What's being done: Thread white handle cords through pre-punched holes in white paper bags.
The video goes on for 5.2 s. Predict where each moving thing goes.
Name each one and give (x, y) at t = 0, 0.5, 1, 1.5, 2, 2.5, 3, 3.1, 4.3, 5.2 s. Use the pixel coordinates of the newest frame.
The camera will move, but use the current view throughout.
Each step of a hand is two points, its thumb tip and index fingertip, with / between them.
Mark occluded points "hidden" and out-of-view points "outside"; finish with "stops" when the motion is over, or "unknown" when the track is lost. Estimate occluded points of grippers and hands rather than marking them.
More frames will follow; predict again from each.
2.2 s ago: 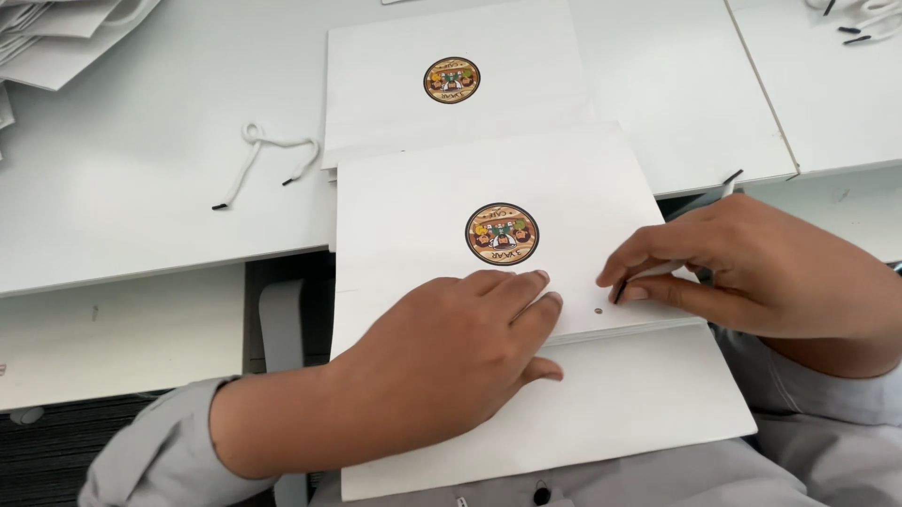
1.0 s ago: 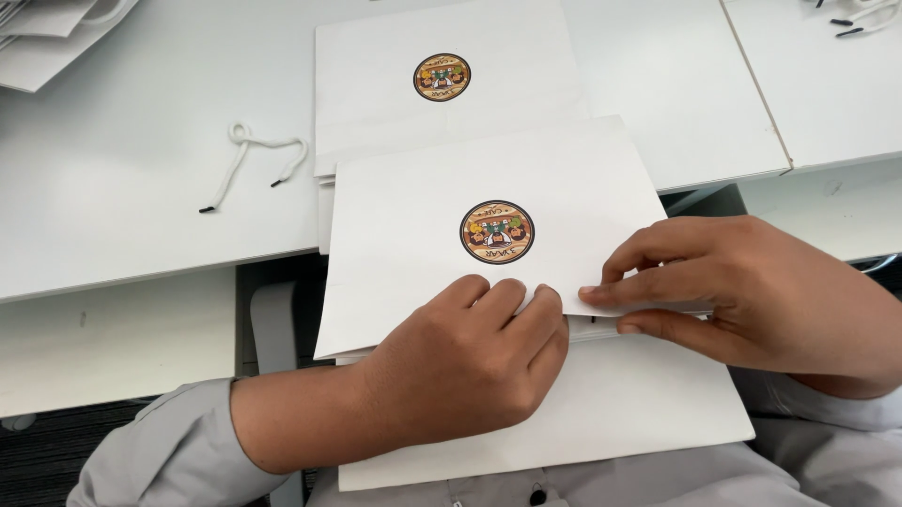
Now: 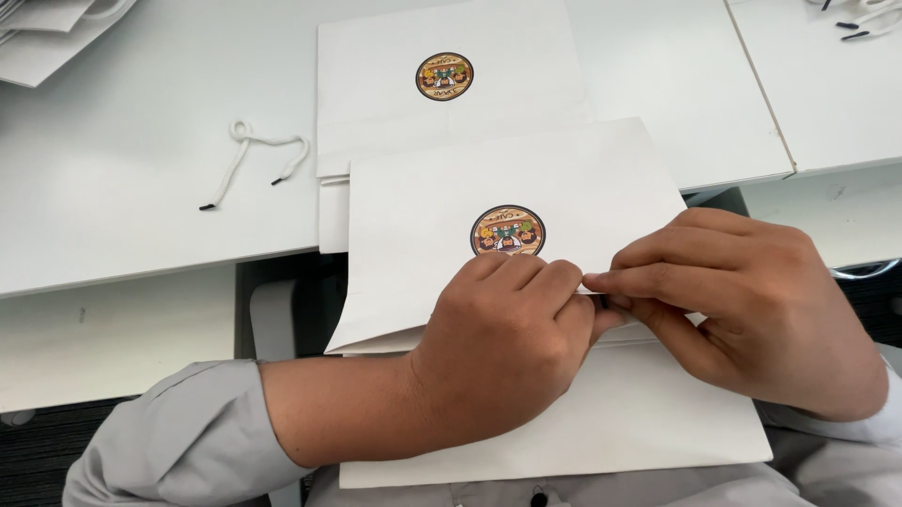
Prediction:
white cord with black tips: (600, 299) (626, 295) (636, 285) (640, 283) (707, 119) (551, 202) (566, 208) (567, 208) (473, 299) (470, 325)
left hand: (609, 325)/(555, 326) (571, 316)/(558, 319) (596, 314)/(547, 323) (575, 342)/(573, 327) (439, 367)/(430, 321) (406, 342)/(401, 317) (401, 350)/(402, 326) (403, 349)/(404, 327) (407, 345)/(412, 341) (407, 341)/(414, 340)
right hand: (634, 310)/(613, 281) (645, 316)/(616, 287) (647, 283)/(653, 280) (664, 282)/(657, 269) outside/(856, 88) (625, 226)/(601, 201) (503, 140)/(515, 131) (503, 135)/(514, 128) (488, 312)/(477, 301) (482, 333)/(471, 319)

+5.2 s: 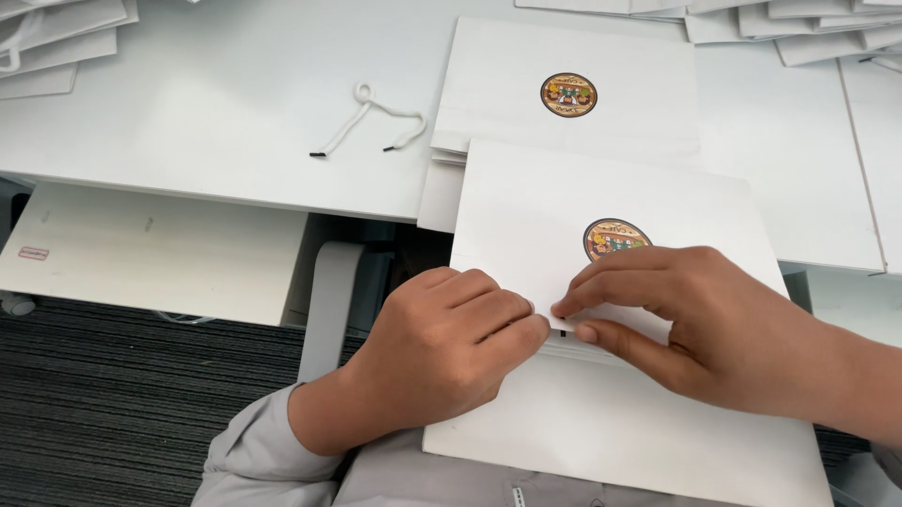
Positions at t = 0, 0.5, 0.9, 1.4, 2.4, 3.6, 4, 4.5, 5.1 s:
white paper bag with round logo: (620, 299) (625, 298) (630, 302) (629, 301) (627, 302) (620, 303) (611, 289) (672, 271) (672, 271)
white cord with black tips: (567, 328) (649, 260) (660, 256) (636, 294) (641, 296) (649, 222) stops
white cord with black tips: (369, 103) (369, 103) (369, 103) (369, 103) (369, 103) (369, 103) (379, 97) (449, 171) (852, 423)
left hand: (517, 326)/(530, 327) (530, 329)/(543, 331) (570, 353)/(533, 330) (585, 337)/(560, 325) (543, 326)/(534, 324) (428, 197)/(424, 165) (415, 163)/(413, 149) (506, 248)/(533, 241) (791, 373)/(807, 330)
right hand: (586, 339)/(574, 323) (595, 344)/(579, 298) (608, 328)/(594, 305) (613, 314)/(611, 292) (604, 311)/(585, 305) (756, 325)/(778, 214) (744, 344)/(757, 243) (795, 401)/(826, 267) (844, 422)/(821, 408)

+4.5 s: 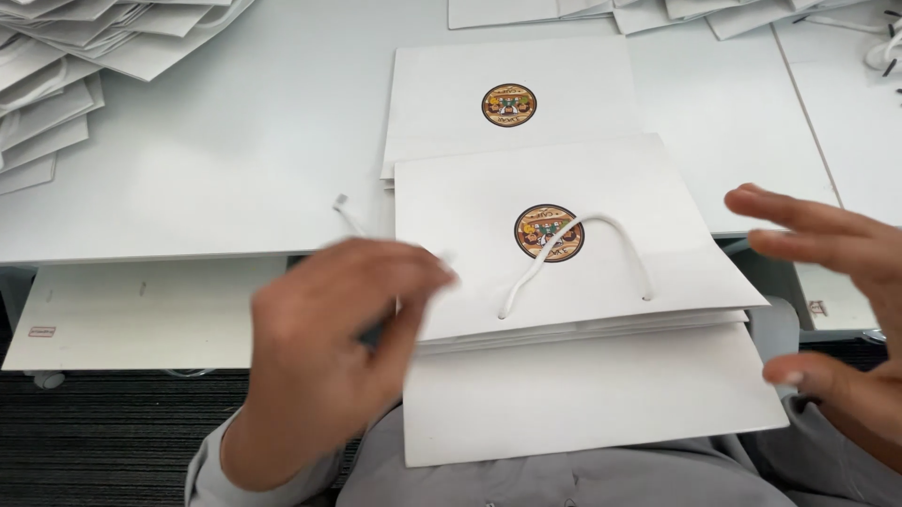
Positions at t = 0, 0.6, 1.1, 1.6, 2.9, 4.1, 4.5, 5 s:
white paper bag with round logo: (567, 284) (567, 284) (577, 279) (576, 296) (565, 300) (550, 304) (544, 303) (536, 310)
white cord with black tips: (355, 225) (822, 389) (696, 369) hidden (673, 336) (591, 410) (596, 397) (605, 402)
left hand: (420, 284)/(436, 275) (673, 359)/(675, 317) (582, 320)/(604, 297) (614, 333)/(639, 297) (596, 337)/(582, 337) (473, 366)/(471, 307) (468, 338)/(485, 313) (457, 346)/(468, 333)
right hand: (741, 378)/(742, 244) (821, 388)/(796, 377) (711, 396)/(705, 370) (684, 358)/(689, 340) (668, 345)/(671, 315) (705, 465)/(658, 382) (742, 505)/(680, 500) (779, 457)/(755, 436)

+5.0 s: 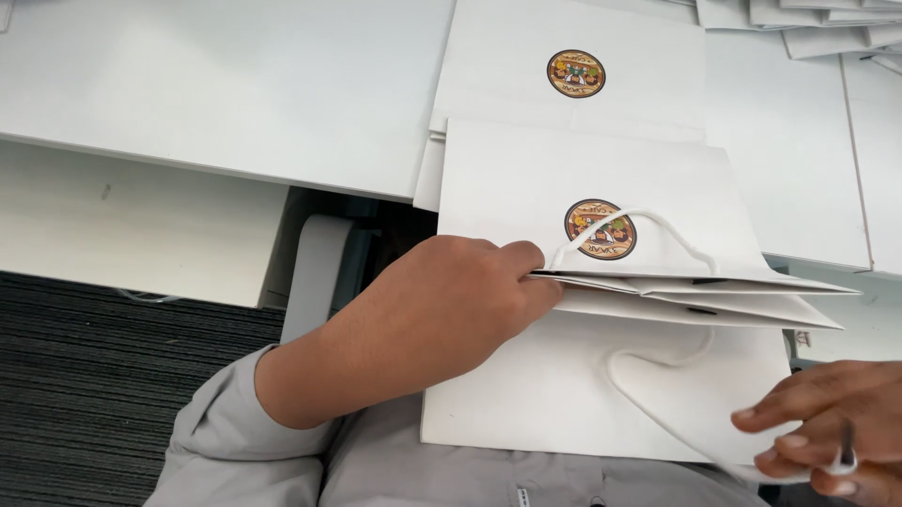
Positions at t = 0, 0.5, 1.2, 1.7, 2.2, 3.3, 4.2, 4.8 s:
white paper bag with round logo: (606, 282) (610, 286) (599, 288) (598, 286) (589, 285) (609, 276) (618, 274) (627, 279)
white cord with black tips: (634, 213) (634, 213) (634, 213) (634, 213) (634, 213) (634, 213) (634, 213) (653, 221)
white cord with black tips: (627, 387) (611, 433) (599, 432) (590, 413) (590, 402) hidden (602, 366) (684, 447)
left hand: (510, 304)/(523, 292) (503, 293)/(521, 295) (503, 298)/(518, 301) (505, 307)/(509, 311) (515, 317)/(505, 315) (512, 328)/(519, 314) (513, 324)/(508, 308) (601, 380)/(634, 247)
right hand: (797, 467)/(780, 444) (593, 388)/(605, 376) (586, 363)/(600, 351) (568, 340)/(582, 330) (572, 327)/(583, 324) (585, 341)/(594, 321) (595, 360)/(616, 352) (741, 496)/(740, 473)

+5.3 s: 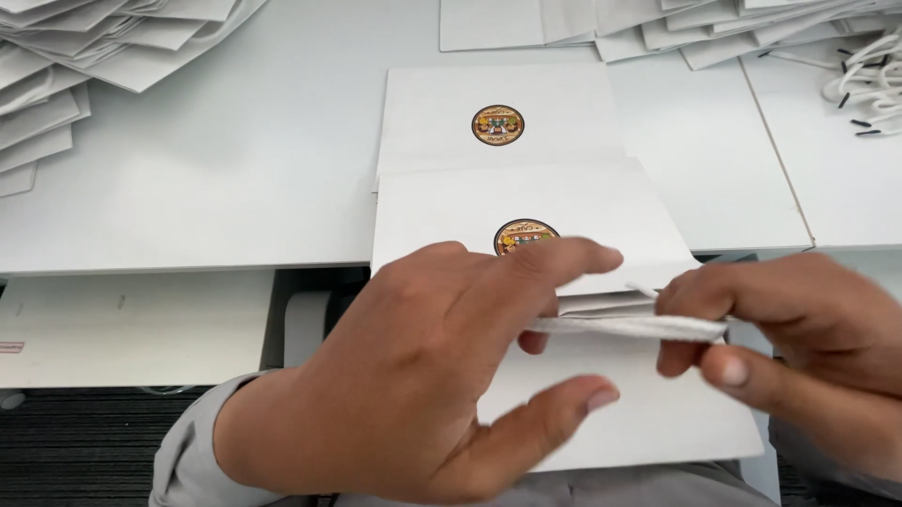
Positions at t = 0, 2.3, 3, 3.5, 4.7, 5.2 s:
white paper bag with round logo: (550, 299) outside outside outside hidden hidden
white paper bag with round logo: (500, 151) (500, 151) (500, 151) (543, 194) (577, 228) (571, 227)
white cord with black tips: (620, 324) outside outside outside hidden hidden
left hand: (583, 391)/(599, 289) outside (414, 173)/(359, 110) (418, 289)/(449, 237) (425, 229)/(432, 214) (423, 232)/(427, 214)
right hand: (697, 376)/(685, 370) outside (607, 210)/(626, 130) (667, 299)/(615, 211) outside outside

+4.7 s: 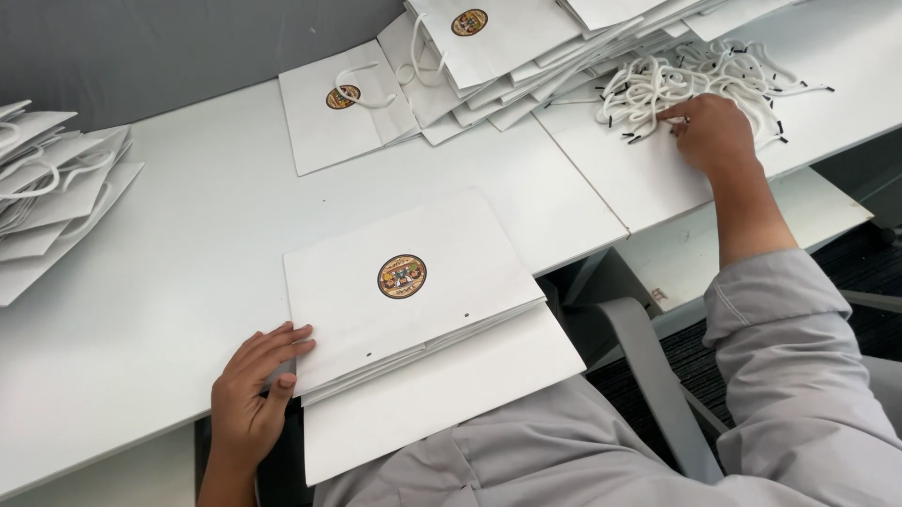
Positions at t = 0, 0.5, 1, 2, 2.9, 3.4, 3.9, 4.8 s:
white paper bag with round logo: (420, 321) (415, 322) (414, 320) (330, 355) (330, 355) (330, 355) (363, 313) (342, 350)
white cord with black tips: hidden (702, 82) (584, 40) (357, 210) (121, 272) (192, 309) stops
white cord with black tips: hidden (721, 102) (615, 73) (401, 214) (445, 169) hidden hidden (503, 330)
left hand: (296, 369)/(310, 344) (294, 373)/(306, 347) (298, 369)/(307, 341) (243, 213)/(244, 206) (99, 241)/(115, 238) (197, 273)/(190, 248) (353, 442)/(385, 373) (441, 429)/(423, 365)
right hand: (678, 130)/(663, 116) (701, 23)/(705, 14) (589, 9)/(589, 12) (362, 174)/(357, 164) (468, 114)/(457, 102) unknown

